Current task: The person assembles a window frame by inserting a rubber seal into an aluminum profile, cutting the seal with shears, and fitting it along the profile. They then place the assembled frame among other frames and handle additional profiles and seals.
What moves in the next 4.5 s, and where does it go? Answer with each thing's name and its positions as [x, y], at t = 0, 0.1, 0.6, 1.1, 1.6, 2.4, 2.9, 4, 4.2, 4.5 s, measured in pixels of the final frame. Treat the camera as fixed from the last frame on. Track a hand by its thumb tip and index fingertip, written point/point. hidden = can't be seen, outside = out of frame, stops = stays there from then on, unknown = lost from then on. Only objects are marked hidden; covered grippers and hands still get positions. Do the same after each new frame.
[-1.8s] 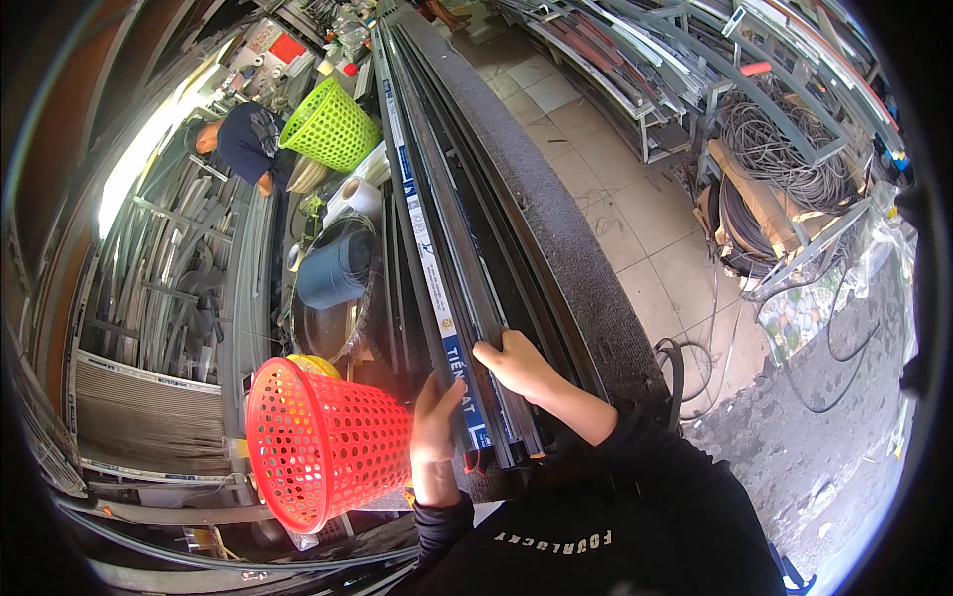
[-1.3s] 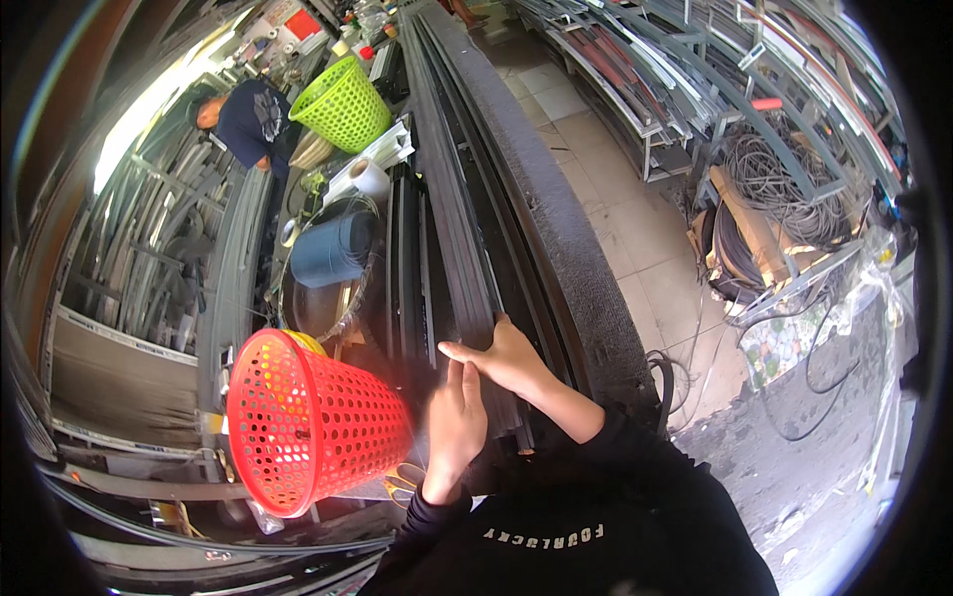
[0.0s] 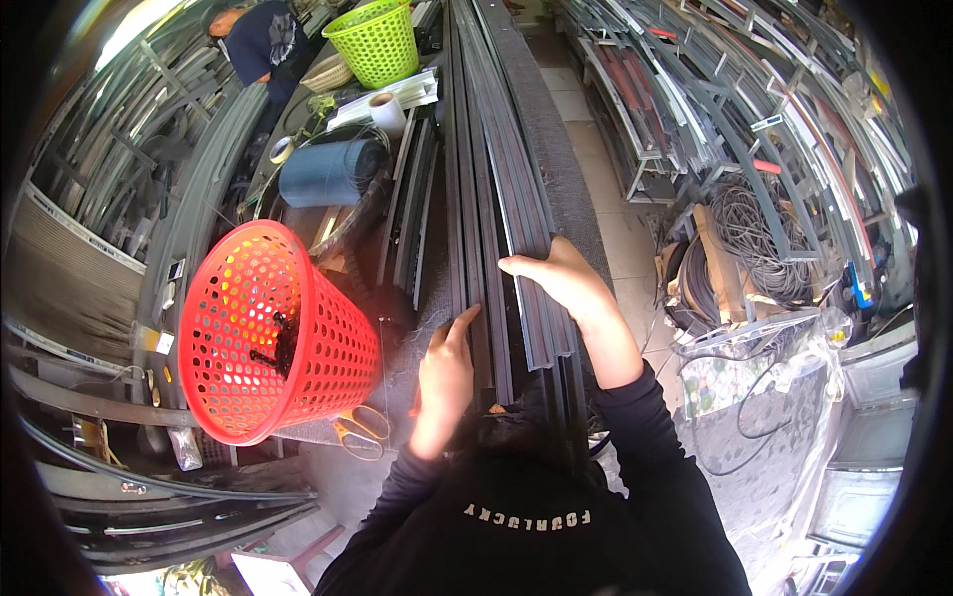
bundle of gray aluminum profiles: [499, 186] [501, 187] [501, 192] [497, 213] [491, 214] [479, 206] [474, 200] [476, 218] stops
left hand: [463, 334]/[466, 305] [464, 333]/[468, 306] [459, 331]/[449, 304] [487, 365]/[469, 326] [484, 370]/[485, 329] [485, 349]/[466, 312] [480, 344]/[462, 312] [504, 317]/[454, 260] stops
right hand: [503, 263]/[509, 260] [504, 264]/[511, 263] [505, 264]/[513, 265] [499, 266]/[505, 264] [486, 289]/[499, 277] [478, 293]/[494, 259] [456, 297]/[499, 248] [499, 392]/[501, 339] [482, 414]/[515, 348] [492, 400]/[516, 341]

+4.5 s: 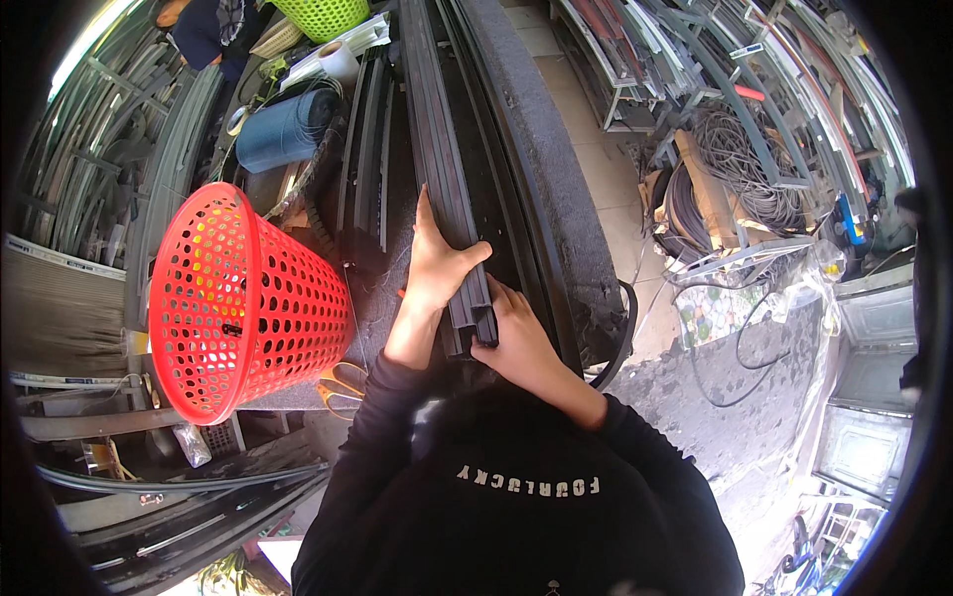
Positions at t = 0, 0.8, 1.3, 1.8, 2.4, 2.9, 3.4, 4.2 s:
bundle of gray aluminum profiles: [438, 149] [461, 141] [452, 132] [459, 131] [459, 132] [459, 126] [458, 120] [456, 132]
left hand: [481, 246]/[423, 189] [494, 214]/[448, 173] [505, 214]/[447, 167] [520, 196]/[458, 158] [513, 201]/[449, 158] [512, 195]/[438, 154] [521, 201]/[450, 160] [434, 229]/[405, 230]
right hand: [476, 340]/[494, 273] [505, 271]/[506, 250] [505, 248]/[488, 239] [532, 237]/[504, 237] [535, 237]/[505, 242] [537, 234]/[498, 247] [543, 245]/[499, 251] [509, 262]/[478, 261]

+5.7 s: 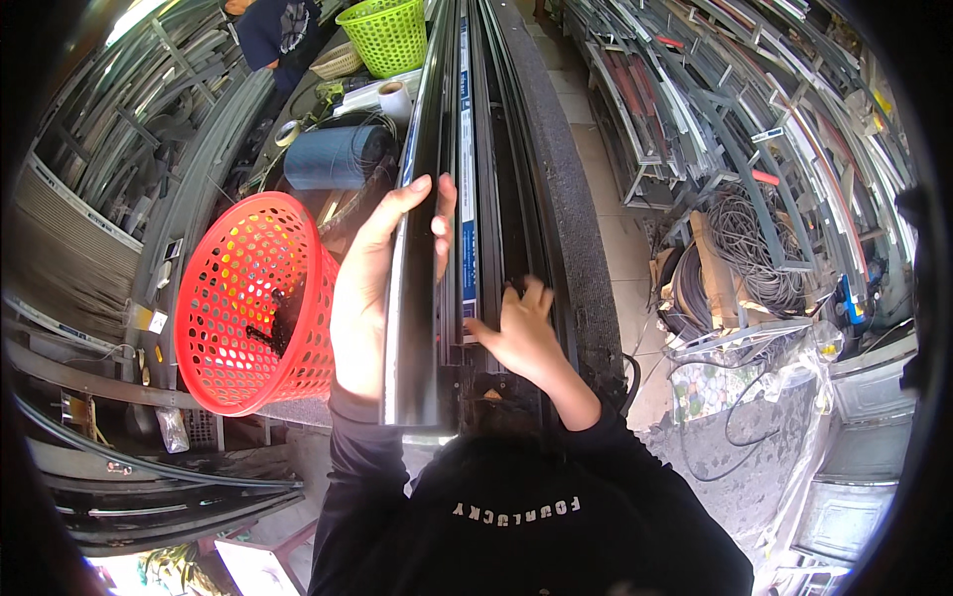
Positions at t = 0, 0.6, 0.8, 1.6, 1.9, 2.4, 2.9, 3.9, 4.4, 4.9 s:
dark aluminum profile with blue-white label: [427, 179] [500, 176] [515, 185] [577, 195] [576, 205] [579, 298] stops
black rubber seal strip: [634, 378] [634, 378] [634, 378] [634, 378] [634, 378] [634, 378] [627, 446] outside [651, 537] [630, 587]
left hand: [406, 176]/[442, 174] [542, 313]/[487, 247] [563, 332]/[495, 262] [607, 318]/[586, 284] [505, 301]/[475, 239] [575, 376]/[582, 335] [524, 467]/[538, 465] [685, 541]/[679, 544] [654, 487]/[661, 467] [570, 456]/[570, 435]
right hand: [467, 320]/[495, 293] [481, 177]/[465, 166] [504, 192]/[485, 175] [568, 188]/[584, 183] [561, 186]/[566, 181] [592, 220]/[605, 208] [625, 433]/[616, 434] [689, 577]/[675, 547] outside/[742, 587] [752, 593]/[753, 589]

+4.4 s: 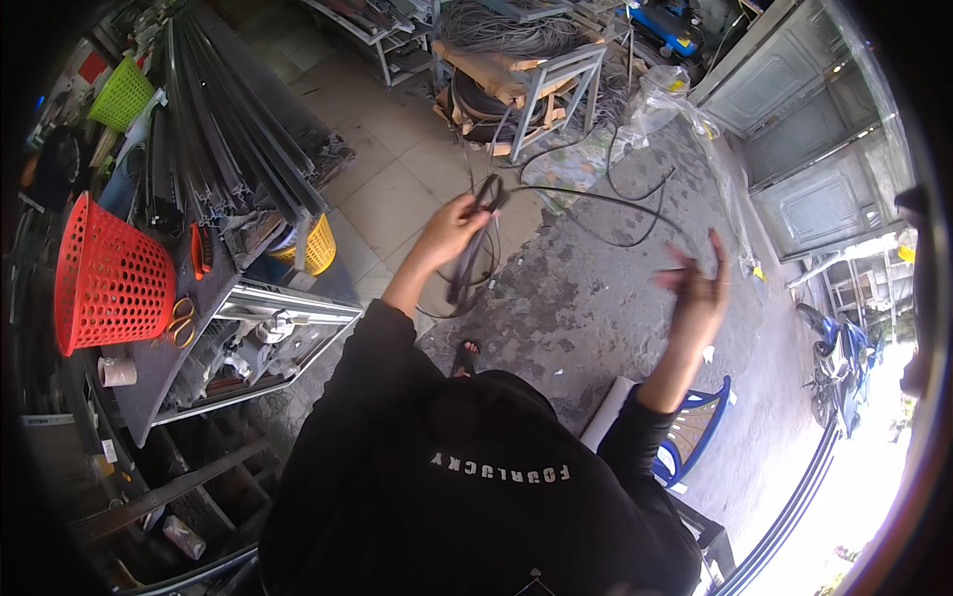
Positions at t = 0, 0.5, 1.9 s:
black rubber seal strip: [479, 231] [446, 263] [327, 248]
left hand: [484, 214]/[481, 197] [393, 254]/[385, 242] [300, 211]/[356, 222]
right hand: [703, 258]/[704, 233] [705, 204]/[703, 204] [380, 262]/[382, 289]

